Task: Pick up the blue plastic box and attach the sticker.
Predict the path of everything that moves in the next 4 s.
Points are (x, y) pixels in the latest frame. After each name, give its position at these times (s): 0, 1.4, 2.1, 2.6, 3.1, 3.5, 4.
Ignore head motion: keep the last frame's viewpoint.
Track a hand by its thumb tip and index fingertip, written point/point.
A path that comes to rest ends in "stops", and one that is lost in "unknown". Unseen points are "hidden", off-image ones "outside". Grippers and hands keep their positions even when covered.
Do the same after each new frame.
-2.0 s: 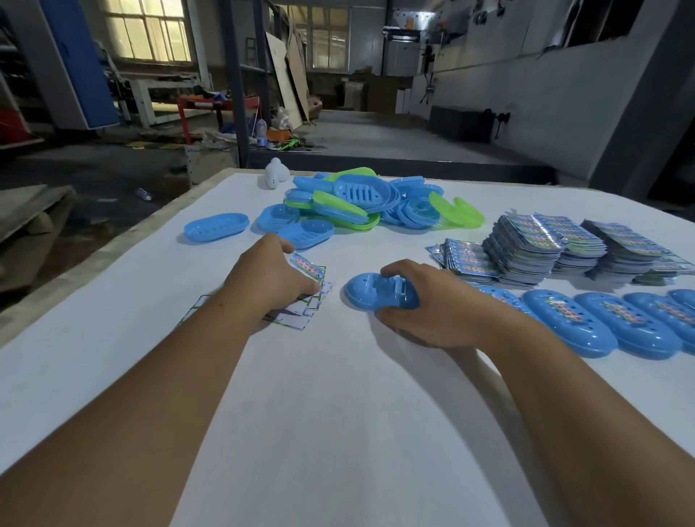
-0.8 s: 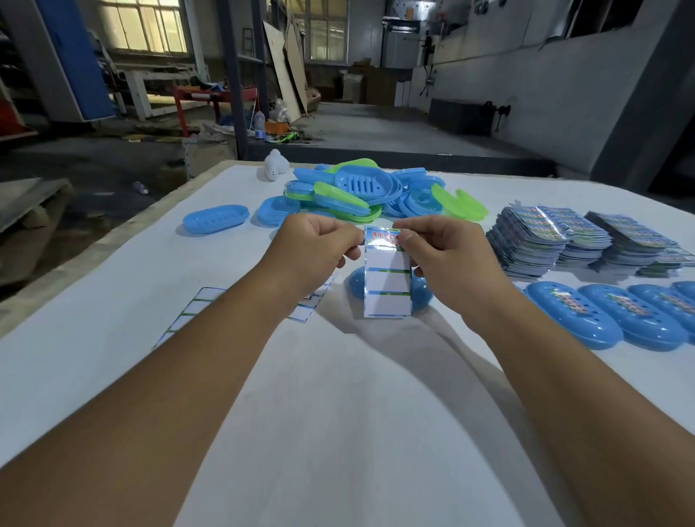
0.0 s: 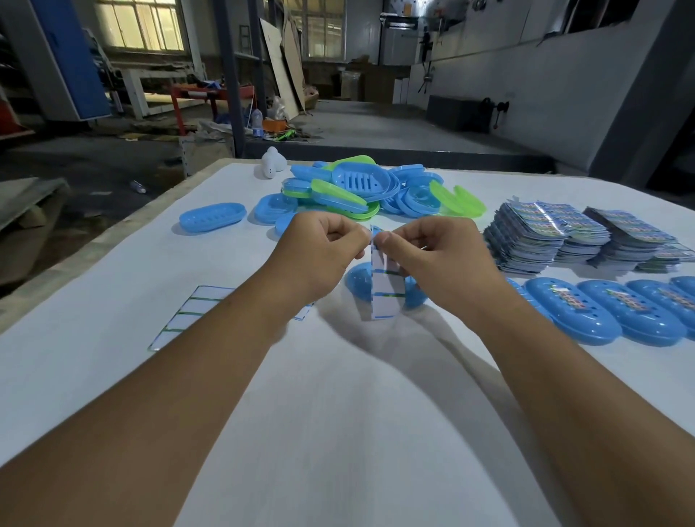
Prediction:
mostly empty white sticker sheet: (388, 275) (320, 279) (277, 279) stops
small colorful sticker: (382, 238) (407, 234) (391, 251) (390, 253) (385, 244) (385, 240) (393, 254)
left hand: (366, 225)/(367, 245) (283, 250)/(293, 258) (380, 247)/(377, 259) (388, 246)/(393, 259) (375, 222)/(372, 240) (369, 224)/(365, 239) (383, 244)/(373, 260)
right hand: (376, 232)/(385, 251) (424, 229)/(416, 243) (404, 244)/(405, 261) (396, 249)/(400, 263) (394, 228)/(397, 252) (404, 235)/(406, 248) (402, 247)/(421, 273)

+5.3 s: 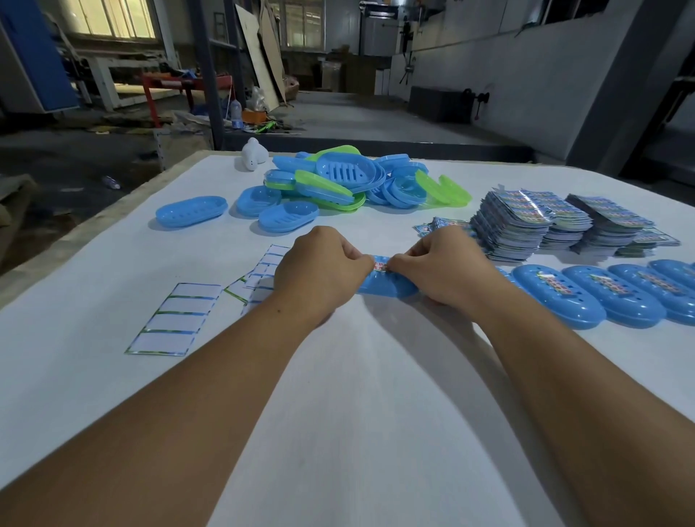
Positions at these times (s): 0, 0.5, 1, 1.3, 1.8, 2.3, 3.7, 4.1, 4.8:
blue plastic soap box: (382, 277) (384, 280) (380, 277) (412, 297) (458, 312) hidden hidden (488, 310) (488, 310)
blue plastic soap box: (288, 215) (288, 215) (288, 215) (288, 215) (288, 215) (291, 210) (363, 266) (376, 274) (379, 274)
left hand: (368, 256)/(356, 267) (376, 249)/(356, 253) (356, 240)/(346, 234) (351, 239)/(342, 232) (349, 245)/(342, 241) (307, 223)/(302, 214) (336, 229)/(338, 249) (372, 258)/(366, 251) (374, 260)/(366, 253)
right hand: (389, 260)/(406, 281) (392, 256)/(417, 281) (360, 275)/(351, 249) (380, 277)/(401, 268) (422, 280)/(437, 271) (438, 274)/(415, 259) (367, 287)/(372, 237) (381, 261)/(394, 238) (475, 247)/(469, 250)

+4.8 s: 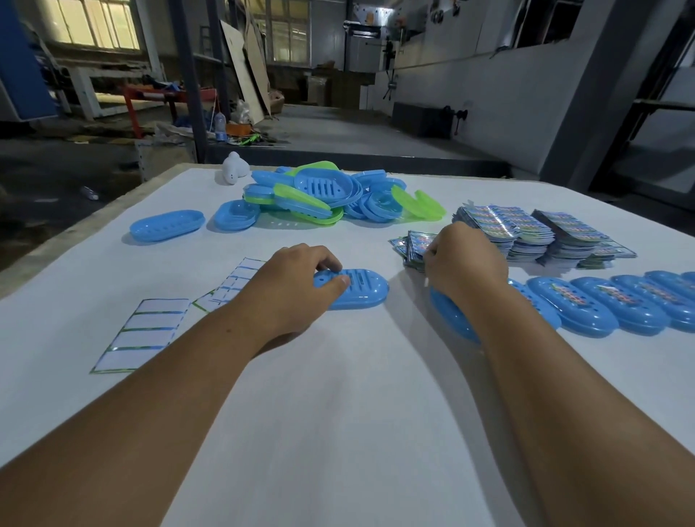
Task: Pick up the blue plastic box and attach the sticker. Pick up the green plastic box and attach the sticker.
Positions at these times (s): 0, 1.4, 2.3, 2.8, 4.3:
blue plastic soap box: (351, 288) (327, 290) stops
colorful printed sticker sheet: (424, 246) (354, 270) (358, 275) (363, 284) (344, 285)
left hand: (347, 274)/(340, 267) (322, 232)/(327, 257) (337, 240)/(342, 252) (341, 245)/(348, 254) (347, 233)/(345, 247)
right hand: (445, 260)/(441, 263) (370, 232)/(390, 233) (350, 246)/(360, 259) (351, 248)/(355, 266) (353, 240)/(348, 258)

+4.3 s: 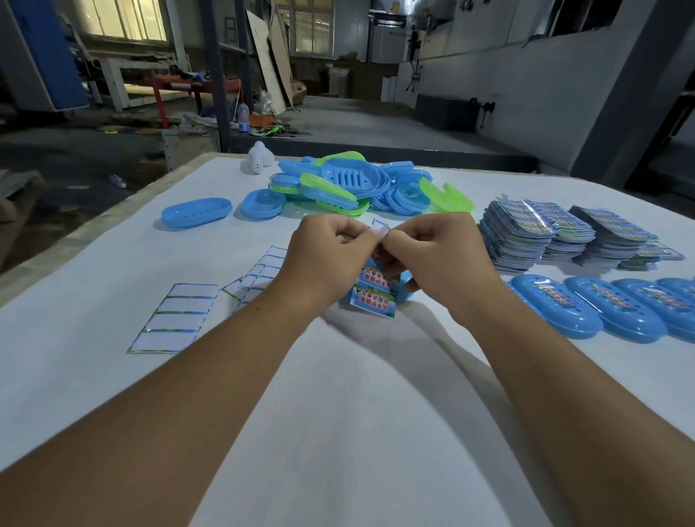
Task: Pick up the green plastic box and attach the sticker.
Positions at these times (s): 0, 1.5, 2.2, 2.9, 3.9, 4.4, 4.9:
colorful printed sticker sheet: (376, 277) (391, 290) (387, 338) stops
small colorful sticker: (380, 229) (409, 218) (390, 238) (377, 235) (375, 268) hidden hidden
left hand: (379, 224)/(376, 238) (373, 254)/(363, 267) (379, 226)/(375, 244) (374, 217)/(369, 241) (365, 261)/(357, 273) (369, 255)/(349, 260) (372, 249)/(344, 244)
right hand: (385, 231)/(380, 250) (418, 215)/(417, 226) (395, 232)/(403, 248) (384, 226)/(382, 241) (380, 260)/(398, 278) (385, 261)/(407, 279) (381, 254)/(411, 270)

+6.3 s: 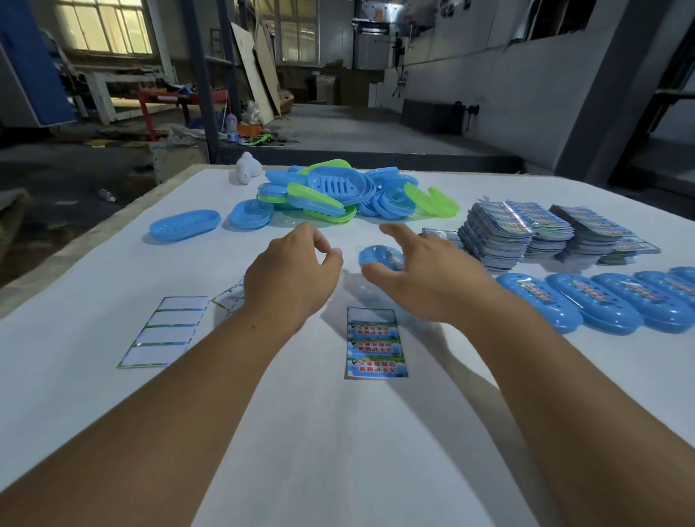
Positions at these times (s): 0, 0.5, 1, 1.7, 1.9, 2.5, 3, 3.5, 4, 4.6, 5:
blue plastic soap box: (389, 262) (442, 326) (478, 325) stops
green plastic soap box: (315, 197) (315, 197) (315, 197) (319, 205) (323, 197) (358, 252) (367, 265) (362, 275) (360, 276) stops
colorful printed sticker sheet: (375, 343) (375, 343) (375, 343) (375, 343) (375, 343) (375, 343) (375, 343) (375, 343) (380, 340) (385, 286) (387, 273)
left hand: (336, 244)/(322, 246) (334, 248)/(321, 253) (320, 240)/(311, 244) (304, 199)/(301, 201) (307, 184)/(304, 187) (328, 214)/(334, 241) (368, 275)/(356, 244) (362, 290)/(347, 250) (364, 288)/(345, 251) (362, 250)/(362, 262) (360, 258)/(364, 270)
right hand: (364, 263)/(380, 223) (396, 306)/(422, 289) (441, 293)/(416, 267) (405, 283)/(392, 261) (402, 278)/(391, 259) (358, 281)/(360, 219) (363, 287)/(373, 244) (361, 302)/(386, 279) (361, 345)/(378, 296) (375, 258)/(381, 233) (381, 243)/(389, 222)

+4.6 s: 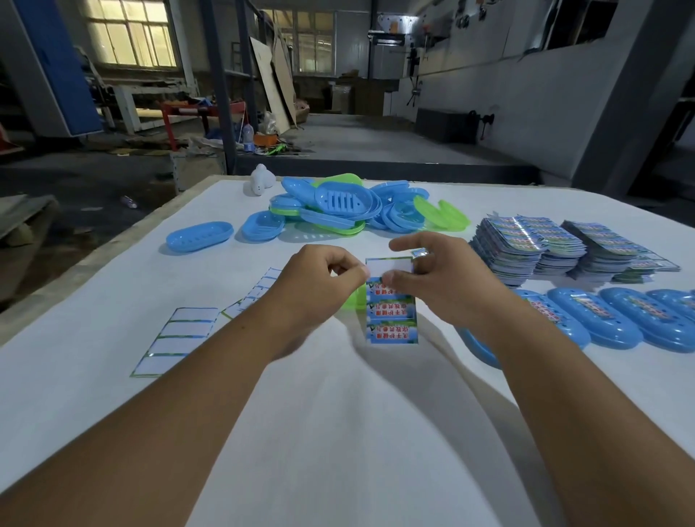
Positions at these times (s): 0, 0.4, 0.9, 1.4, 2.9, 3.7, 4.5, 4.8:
colorful printed sticker sheet: (391, 301) (392, 288) (386, 277) (384, 277) (383, 275) (379, 270) (359, 286) (377, 241)
left hand: (367, 266)/(368, 277) (366, 274)/(369, 285) (362, 264)/(362, 277) (368, 261)/(372, 272) (368, 286)/(378, 271) (368, 273)/(372, 264) (357, 244)/(359, 232) (355, 241)/(348, 224)
right hand: (380, 274)/(387, 248) (387, 259)/(395, 238) (383, 257)/(414, 236) (379, 261)/(380, 278) (388, 269)/(374, 282) (386, 261)/(373, 277) (373, 274)/(367, 275) (392, 246)/(395, 240)

